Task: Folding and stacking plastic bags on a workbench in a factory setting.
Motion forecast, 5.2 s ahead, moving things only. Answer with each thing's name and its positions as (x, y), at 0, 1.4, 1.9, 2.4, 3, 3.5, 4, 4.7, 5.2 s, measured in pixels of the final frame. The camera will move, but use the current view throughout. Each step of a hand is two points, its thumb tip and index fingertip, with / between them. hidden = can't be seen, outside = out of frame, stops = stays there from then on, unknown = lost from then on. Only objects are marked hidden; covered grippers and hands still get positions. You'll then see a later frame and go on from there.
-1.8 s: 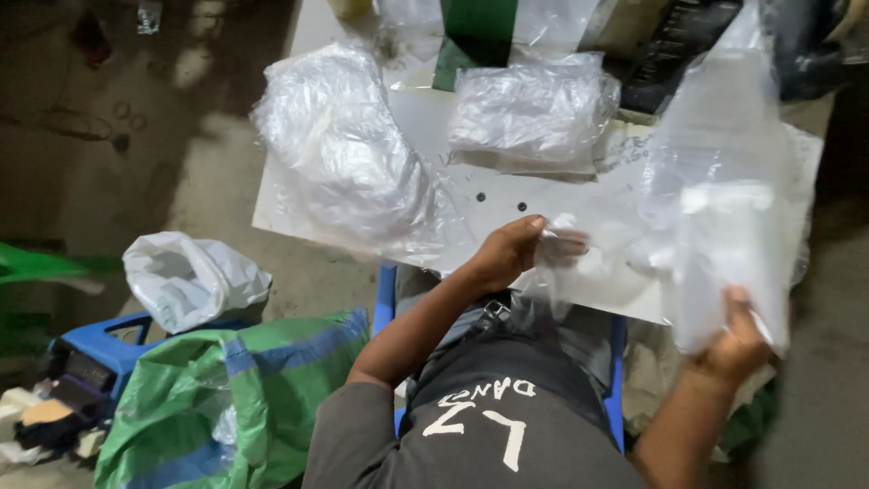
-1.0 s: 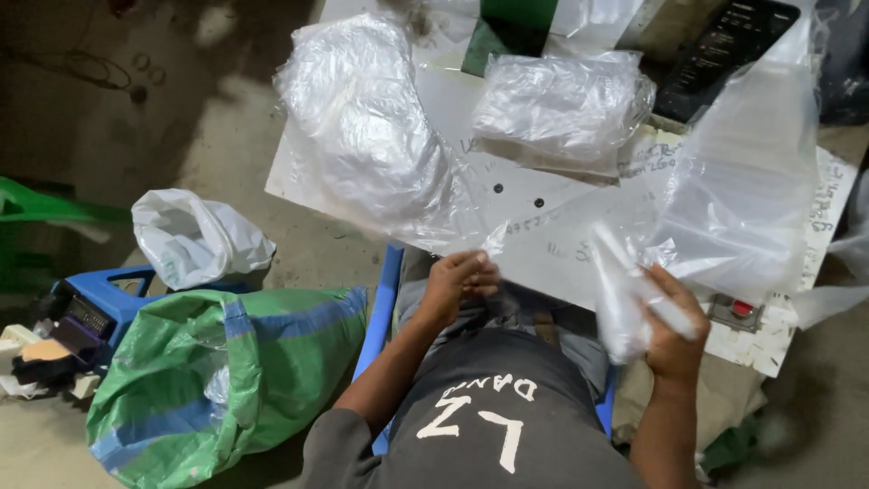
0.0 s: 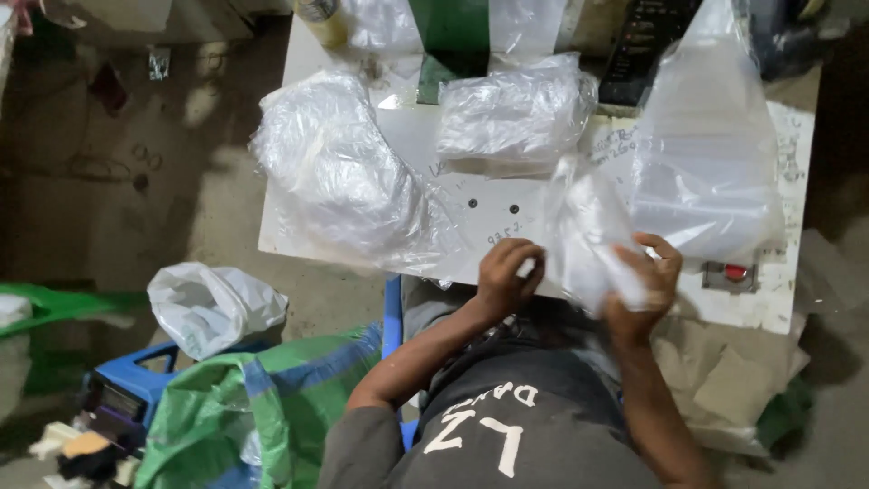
folded stack of clear plastic bags: (597, 242) (515, 222) (497, 234) (497, 234) (497, 234) (497, 234) (497, 234) hidden hidden
stack of clear plastic bags: (703, 156) (703, 156) (709, 153) (645, 199) (584, 306) (494, 372) (493, 299) (425, 256) (459, 233)
thin clear wrapper bag: (570, 224) (539, 222) (526, 235) (526, 235) (526, 235) (526, 235) (526, 235) hidden hidden
left hand: (544, 262)/(546, 259) (504, 229)/(505, 191) (463, 239)/(457, 218) (585, 229)/(546, 179) (531, 380)/(538, 370) (489, 328)/(492, 307) (480, 327)/(476, 273) (502, 249)/(497, 212) (496, 235)/(464, 197)
right hand: (615, 256)/(615, 251) (504, 239)/(522, 188) (769, 103)/(770, 111) (670, 188)/(684, 175) (640, 347)/(668, 282) (556, 378)/(504, 371) (558, 296)/(563, 285) (430, 264)/(428, 225) (559, 247)/(584, 227)

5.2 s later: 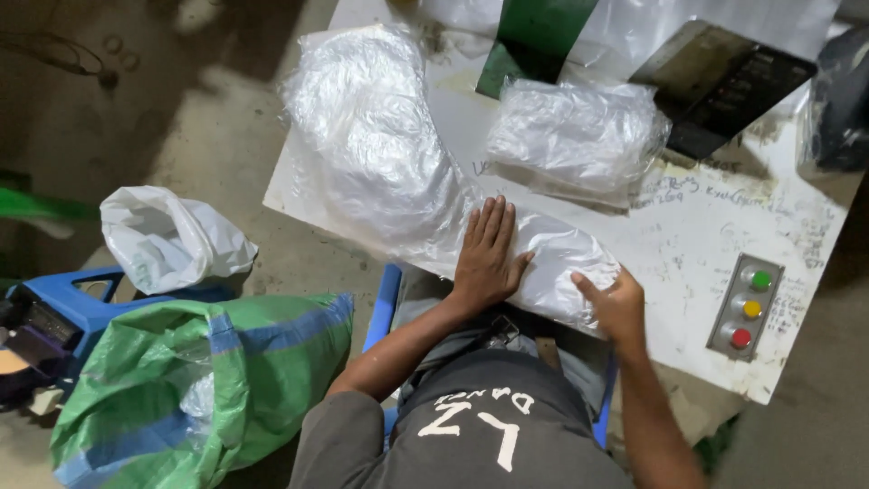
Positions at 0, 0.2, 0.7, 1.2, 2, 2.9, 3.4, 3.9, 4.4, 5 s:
stack of clear plastic bags: (554, 265) (548, 265) (551, 305) (620, 286) (625, 325) (604, 303) (574, 305) (601, 276) (569, 257) (608, 265)
thin clear wrapper bag: hidden hidden (420, 222) (577, 253) (554, 265) (554, 252) (607, 269) (605, 239) (581, 276) (631, 271)
left hand: (535, 254)/(514, 208) (533, 253)/(504, 206) (412, 214)/(405, 208) (530, 246)/(533, 235) (487, 254)/(486, 252) (524, 267)/(513, 261) (524, 255)/(537, 240) (591, 301)/(594, 298) (641, 397)/(650, 387) (576, 271)/(587, 239)
right hand: (585, 279)/(611, 264) (581, 260)/(575, 253) (583, 330)/(570, 300) (639, 320)/(644, 305) (625, 342)/(631, 317) (609, 320)/(622, 301) (578, 328)/(579, 294) (583, 301)/(599, 283) (641, 268)/(612, 263) (537, 267)/(565, 220)

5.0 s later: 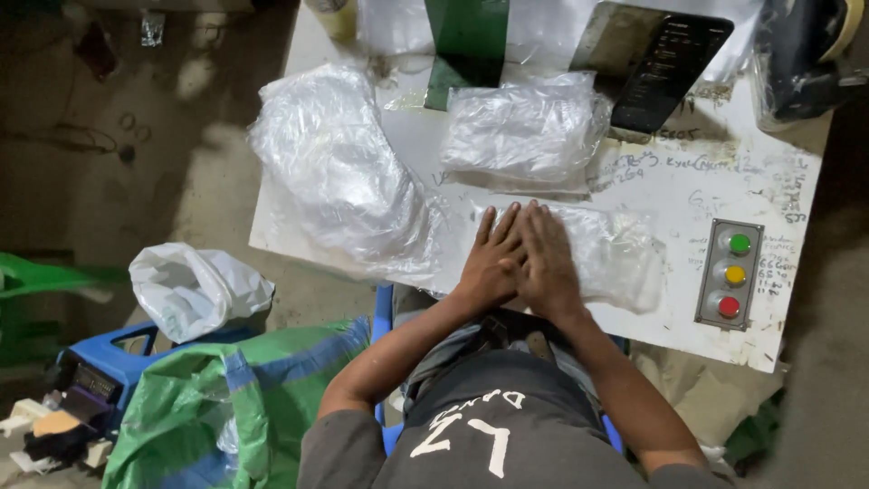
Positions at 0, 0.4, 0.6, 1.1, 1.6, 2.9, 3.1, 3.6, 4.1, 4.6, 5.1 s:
stack of clear plastic bags: (563, 251) (558, 273) (546, 305) (537, 324) (524, 302) (556, 277) (568, 326) (792, 414) hidden hidden hidden
thin clear wrapper bag: (591, 254) (572, 260) (551, 292) (537, 324) (524, 302) (556, 277) (568, 326) (792, 414) hidden hidden hidden
left hand: (541, 261)/(546, 229) (532, 286)/(526, 269) (544, 264)/(553, 239) (548, 282)/(539, 261) (532, 284)/(519, 273) (578, 296)/(578, 289) (579, 302)/(587, 297) (551, 291)/(555, 282) (550, 291)/(552, 285) (545, 291)/(544, 288) (405, 139)/(395, 126)
right hand: (498, 263)/(518, 214) (565, 271)/(580, 241) (560, 273)/(570, 257) (558, 283)/(575, 272) (700, 202)/(697, 181) (581, 285)/(591, 279) (583, 340)/(573, 316) (755, 415)/(771, 418) (618, 80)/(716, 66) (627, 64)/(710, 64) (710, 107)/(736, 112)

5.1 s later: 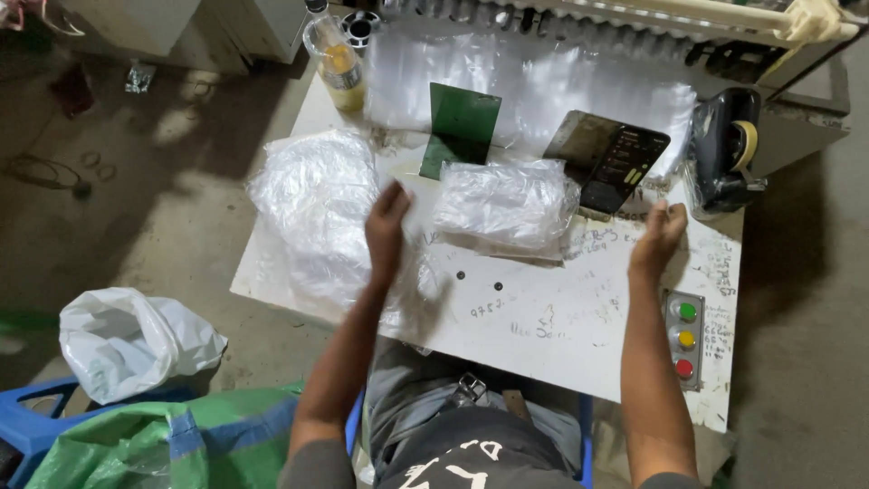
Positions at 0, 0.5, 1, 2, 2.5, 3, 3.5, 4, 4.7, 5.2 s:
stack of clear plastic bags: (434, 79) (441, 75) (383, 54) (462, 313) (488, 320) (562, 314) (529, 319) (526, 318) (520, 347) (637, 353)
stack of clear plastic bags: (604, 98) (607, 90) (652, 105) (673, 258) (649, 246) stops
thin clear wrapper bag: hidden hidden hidden hidden hidden hidden hidden hidden (398, 279) (526, 306)
left hand: (415, 200)/(402, 189) (368, 67)/(390, 102) (403, 108)/(375, 105) (446, 335)/(432, 318) (475, 317)/(464, 301) (521, 299)/(523, 295) (507, 294)/(504, 287) (508, 300)/(500, 282) (405, 278)/(403, 276) (473, 281)/(499, 289)
right hand: (662, 198)/(680, 204) (649, 103)/(670, 116) (667, 149)/(690, 148) (600, 167)/(654, 175) (576, 282)/(565, 248) (580, 317)/(575, 303) (551, 348)/(559, 310) (518, 353)/(529, 327) (532, 360)/(535, 329) (655, 399)/(659, 351)

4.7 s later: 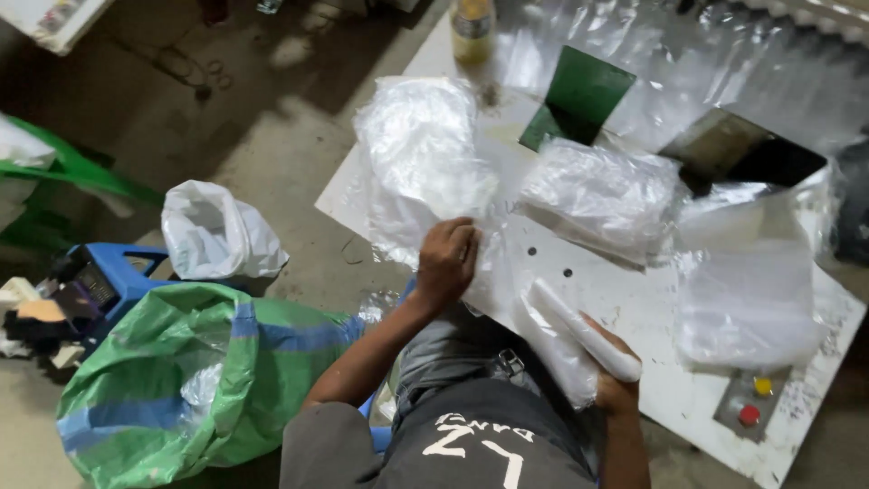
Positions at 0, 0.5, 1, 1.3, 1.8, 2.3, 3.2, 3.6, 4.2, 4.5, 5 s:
stack of clear plastic bags: (573, 340) (714, 376) (645, 350) (654, 352) (640, 352) (566, 344) (623, 320) (615, 284) (594, 288) stops
stack of clear plastic bags: (744, 278) (744, 278) (744, 278) (744, 278) (744, 278) (744, 278) (744, 278) (744, 278) (733, 294) (732, 300) (641, 398)
thin clear wrapper bag: (468, 238) (594, 300) (593, 303) (566, 312) (562, 305) (598, 309) (613, 289) (632, 313) (610, 297) stops
left hand: (481, 236)/(479, 234) (543, 260)/(567, 277) (546, 302)/(557, 303) (514, 287)/(508, 285) (523, 286)/(520, 280) (550, 303)/(544, 297) (619, 348)/(625, 344) (624, 434)/(629, 427) (714, 271)/(667, 261) (735, 276)/(703, 274) (644, 388)/(661, 348)
right hand: (582, 356)/(594, 326) (712, 433)/(731, 388) (662, 377)/(649, 339) (674, 366)/(665, 345) (665, 366)/(659, 333) (585, 352)/(585, 325) (601, 342)/(608, 333) (641, 304)/(625, 288) (803, 269)/(810, 272) (784, 282)/(768, 287) (641, 471)/(649, 449)

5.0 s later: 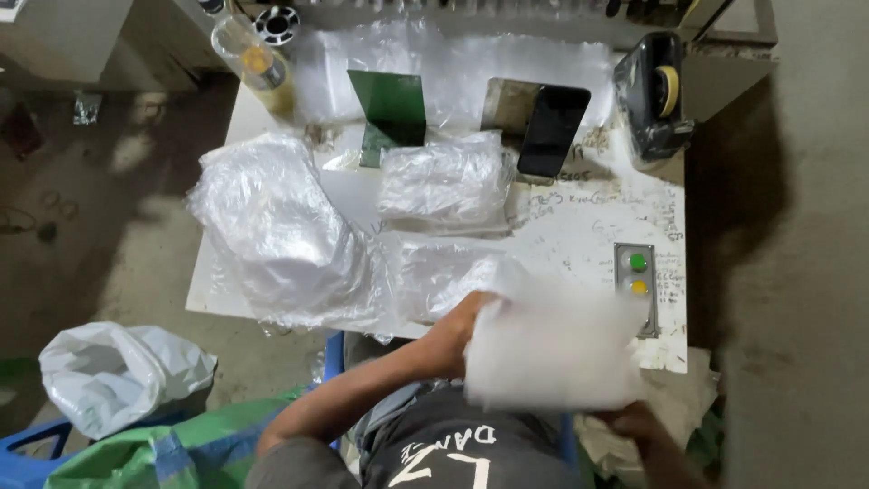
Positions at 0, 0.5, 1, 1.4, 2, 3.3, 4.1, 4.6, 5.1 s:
stack of clear plastic bags: (554, 350) (489, 431) (461, 406) (465, 312) (465, 282) (458, 320) (520, 313) (496, 316) (522, 299)
thin clear wrapper bag: hidden hidden hidden hidden hidden (304, 268) (533, 277) (531, 271) (534, 253)
left hand: (514, 357)/(515, 315) (445, 402)/(458, 414) (391, 341)/(457, 371) (421, 307)/(418, 298) (444, 278)/(443, 254) (301, 261)/(299, 269) (460, 297)/(459, 287) (473, 299)/(465, 295) (462, 289)/(478, 274)
right hand: (595, 408)/(594, 385) (490, 429)/(453, 407) (484, 420)/(469, 387) (480, 326)/(476, 306) (402, 300)/(403, 262) (475, 335)/(468, 302) (535, 356)/(533, 320) (519, 344)/(522, 301) (517, 318)/(517, 292)

